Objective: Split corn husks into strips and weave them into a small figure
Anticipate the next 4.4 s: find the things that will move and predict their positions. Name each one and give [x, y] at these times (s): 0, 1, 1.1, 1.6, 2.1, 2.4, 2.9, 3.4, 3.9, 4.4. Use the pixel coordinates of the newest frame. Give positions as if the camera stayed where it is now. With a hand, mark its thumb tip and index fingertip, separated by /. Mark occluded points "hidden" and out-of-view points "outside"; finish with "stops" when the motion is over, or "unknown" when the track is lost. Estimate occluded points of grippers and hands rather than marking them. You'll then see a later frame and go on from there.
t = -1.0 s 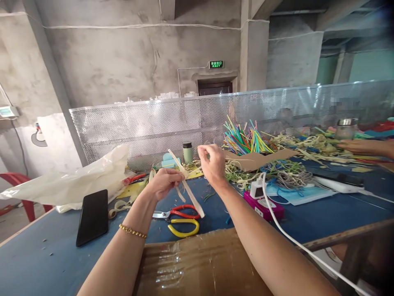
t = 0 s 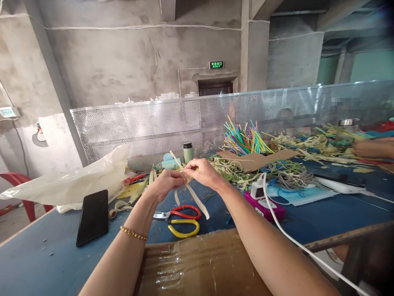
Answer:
left hand: [188, 181]/[186, 185] [188, 176]/[185, 181] [188, 175]/[185, 181] [189, 176]/[186, 182] [183, 168]/[182, 175] [183, 170]/[181, 174] [181, 168]/[179, 170] [179, 166]/[178, 170] [182, 166]/[180, 168] [188, 170]/[187, 172]
right hand: [185, 170]/[186, 173] [184, 170]/[186, 173] [183, 169]/[185, 173] [187, 160]/[186, 166] [183, 171]/[190, 180] [185, 173]/[187, 177] [178, 175]/[184, 183] [179, 176]/[184, 184] [186, 163]/[188, 173] [185, 165]/[189, 173]

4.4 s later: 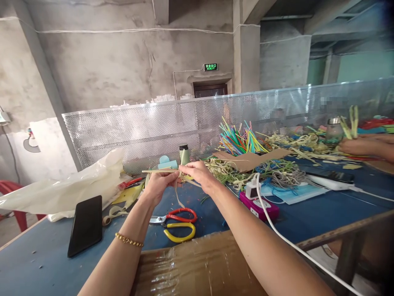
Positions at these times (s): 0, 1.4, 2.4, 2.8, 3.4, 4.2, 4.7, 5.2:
left hand: [182, 173]/[181, 174] [186, 179]/[184, 184] [187, 182]/[183, 188] [180, 173]/[176, 180] [182, 177]/[173, 185] [176, 171]/[175, 177] [177, 174]/[176, 175] [177, 172]/[176, 174]
right hand: [179, 167]/[183, 175] [179, 172]/[182, 177] [179, 170]/[179, 173] [178, 175]/[181, 181] [178, 178]/[180, 180] [178, 175]/[178, 179] stops

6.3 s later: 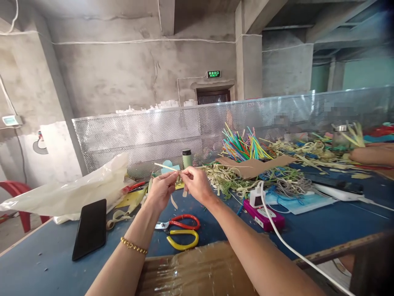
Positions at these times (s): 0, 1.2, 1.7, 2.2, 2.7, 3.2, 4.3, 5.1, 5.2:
woven corn husk figure with loose strips: [179, 176] [179, 175] [179, 173] [181, 174] [182, 176] [184, 179] [185, 182] stops
left hand: [181, 172]/[180, 176] [179, 171]/[172, 179] [181, 171]/[172, 181] [182, 171]/[182, 175] [185, 173]/[181, 181] [188, 177]/[185, 184] [187, 182]/[186, 184] [192, 185]/[188, 189] [190, 185]/[188, 188]

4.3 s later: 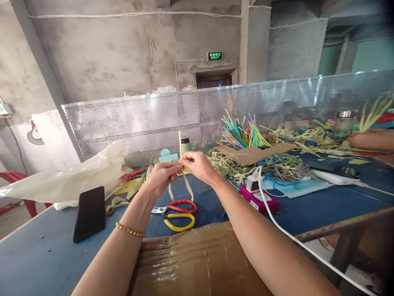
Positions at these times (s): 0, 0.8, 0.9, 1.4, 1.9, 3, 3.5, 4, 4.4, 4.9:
woven corn husk figure with loose strips: [182, 169] [184, 170] [183, 170] [177, 167] [179, 167] [174, 167] [177, 165] [175, 167] [174, 167] [177, 163]
left hand: [184, 168]/[183, 171] [189, 172]/[185, 175] [187, 171]/[185, 174] [178, 165]/[177, 166] [181, 165]/[179, 167] [173, 162]/[174, 161] [178, 161]/[179, 162] [178, 159]/[178, 163] [178, 159]/[178, 162] [179, 157]/[183, 163]
right hand: [178, 161]/[181, 166] [178, 162]/[180, 166] [179, 160]/[181, 166] [179, 166]/[180, 170] [181, 166]/[182, 169] [180, 164]/[181, 169] [176, 167]/[180, 172] [175, 170]/[176, 173] [176, 171]/[177, 174] [174, 170]/[176, 171]

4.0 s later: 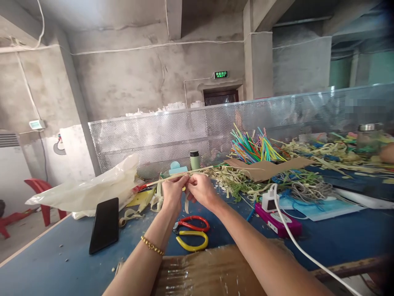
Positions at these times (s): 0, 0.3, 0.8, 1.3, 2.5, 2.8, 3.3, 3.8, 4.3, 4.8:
left hand: [190, 174]/[189, 178] [190, 174]/[189, 177] [191, 173]/[194, 179] [191, 174]/[192, 175] [187, 177]/[184, 175] [191, 181]/[188, 178] [189, 180]/[188, 182] [195, 186]/[195, 185] [194, 183]/[193, 182] [195, 183]/[194, 183]
right hand: [186, 185]/[187, 188] [187, 186]/[188, 189] [185, 185]/[188, 186] [186, 179]/[187, 183] [188, 178]/[190, 187] [192, 177]/[186, 176] [192, 180]/[191, 182] [193, 178]/[193, 180] stops

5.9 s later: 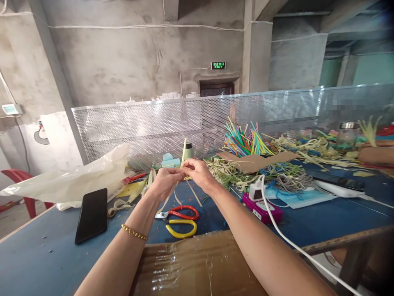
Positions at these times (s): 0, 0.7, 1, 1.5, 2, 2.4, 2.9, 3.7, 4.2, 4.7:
left hand: [187, 178]/[186, 178] [185, 174]/[180, 178] [186, 175]/[180, 180] [185, 175]/[178, 180] [187, 177]/[186, 177] [188, 176]/[185, 181] [187, 176]/[184, 180] [183, 175]/[180, 178] stops
right hand: [180, 169]/[183, 171] [182, 176]/[183, 177] [183, 177]/[184, 179] [184, 173]/[183, 176] [183, 170]/[185, 173] [181, 171]/[184, 174] [180, 171]/[183, 173] [181, 177]/[182, 179] [179, 178]/[181, 180] [185, 172]/[183, 176]

